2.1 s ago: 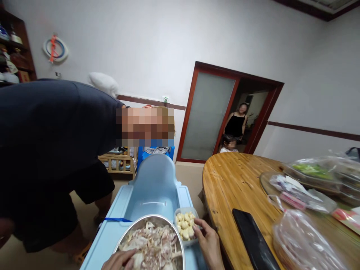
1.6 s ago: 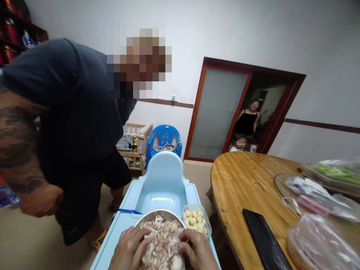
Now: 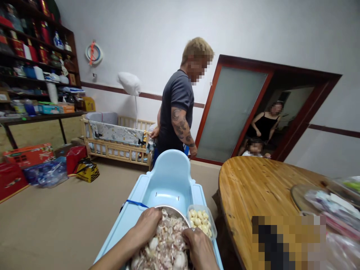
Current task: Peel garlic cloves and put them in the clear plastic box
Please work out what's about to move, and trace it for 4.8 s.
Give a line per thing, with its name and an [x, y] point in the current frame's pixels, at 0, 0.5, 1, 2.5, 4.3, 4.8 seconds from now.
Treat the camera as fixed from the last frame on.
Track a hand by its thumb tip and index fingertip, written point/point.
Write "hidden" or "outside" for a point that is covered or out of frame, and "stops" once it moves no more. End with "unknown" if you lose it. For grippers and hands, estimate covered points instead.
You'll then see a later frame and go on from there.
left hand: [156, 220]/[158, 226] [161, 221]/[166, 222] [172, 246]/[170, 248] [162, 234]/[165, 236] unknown
right hand: [192, 236]/[184, 242] [184, 228]/[179, 235] [182, 231]/[177, 232] [181, 233]/[174, 228] [187, 249]/[181, 244] [182, 250]/[175, 230]

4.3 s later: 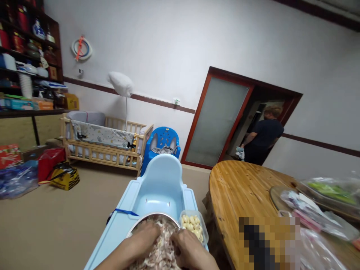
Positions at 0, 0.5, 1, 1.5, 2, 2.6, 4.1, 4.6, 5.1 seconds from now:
white garlic bulb: hidden hidden [163, 241] [164, 236] [166, 236] [165, 235] [166, 237] [169, 234] [166, 238]
right hand: [180, 256]/[174, 251] [176, 258]/[168, 237] [162, 252]/[161, 230] [162, 245]/[160, 228] [166, 246]/[166, 231] [162, 243]/[162, 230] [164, 247]/[166, 236] [164, 242]/[166, 237] [164, 248]/[166, 238]

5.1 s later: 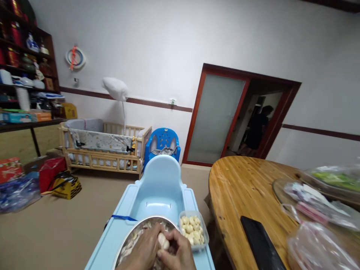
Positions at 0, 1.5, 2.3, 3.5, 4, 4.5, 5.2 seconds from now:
garlic clove: hidden [163, 236] [166, 237] [165, 236] [173, 235] [169, 235] [167, 234]
left hand: [161, 238]/[167, 239] [158, 234]/[162, 234] [161, 233]/[166, 235] [159, 230]/[161, 238] [156, 231]/[159, 238] [162, 237]/[165, 247] [161, 230]/[163, 243]
right hand: [161, 252]/[163, 241] [163, 239]/[158, 235] [169, 237]/[163, 232] [166, 241]/[162, 234] [171, 238]/[171, 233] [169, 239]/[166, 234] [169, 239]/[164, 236]

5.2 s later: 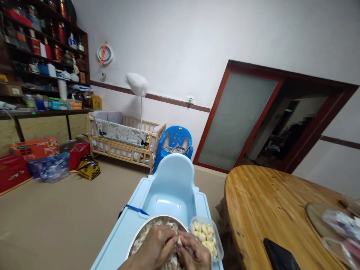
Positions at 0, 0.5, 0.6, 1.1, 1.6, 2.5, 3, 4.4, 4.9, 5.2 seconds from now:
left hand: [174, 235]/[175, 248] [173, 233]/[175, 241] [172, 233]/[173, 241] [174, 241]/[184, 236] [169, 245]/[180, 249] [173, 243]/[181, 242] [171, 241]/[178, 230] [178, 250]/[183, 250] [179, 251]/[182, 257] [178, 246]/[182, 244]
right hand: [181, 246]/[176, 240] [180, 245]/[177, 238] [182, 242]/[180, 235] [183, 244]/[184, 236] [179, 245]/[177, 244] [180, 247]/[182, 254] [179, 255]/[170, 257] [181, 248]/[174, 249] [182, 246]/[178, 253] [183, 243]/[178, 247]

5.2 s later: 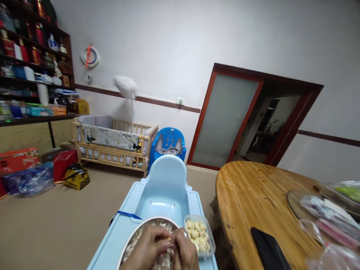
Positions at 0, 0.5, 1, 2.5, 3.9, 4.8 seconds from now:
garlic clove: [169, 240] [168, 234] [167, 233] [177, 240] [170, 238] [182, 231]
left hand: [170, 245]/[175, 242] [171, 231]/[170, 230] [165, 235]/[171, 226] [160, 231]/[163, 238] [168, 236]/[169, 249] [157, 236]/[162, 240]
right hand: [175, 241]/[171, 246] [171, 252]/[168, 259] [172, 249]/[169, 255] [176, 243]/[176, 241] [172, 244]/[167, 230] [181, 233]/[179, 223]

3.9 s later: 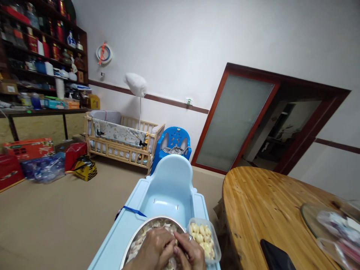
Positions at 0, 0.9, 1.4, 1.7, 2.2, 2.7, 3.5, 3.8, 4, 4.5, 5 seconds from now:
garlic clove: [175, 241] [188, 235] [177, 242] [174, 245] [171, 245] [184, 237] [182, 240] [184, 236] [182, 236] [180, 242] [179, 244]
left hand: [173, 239]/[175, 252] [161, 237]/[167, 241] [173, 240]/[177, 248] [171, 241]/[173, 253] [169, 240]/[166, 251] [164, 244]/[168, 253] [169, 245]/[172, 252] [164, 248]/[168, 253] [167, 242]/[172, 250] [172, 243]/[176, 252] [172, 246]/[171, 260]
right hand: [177, 247]/[172, 232] [187, 237]/[185, 226] [175, 243]/[174, 237] [175, 248]/[170, 246] [173, 248]/[171, 243] [184, 237]/[182, 234] [181, 236]/[180, 246] [187, 232]/[185, 241] [184, 233]/[184, 238] [180, 246]/[178, 243] [179, 247]/[178, 238]

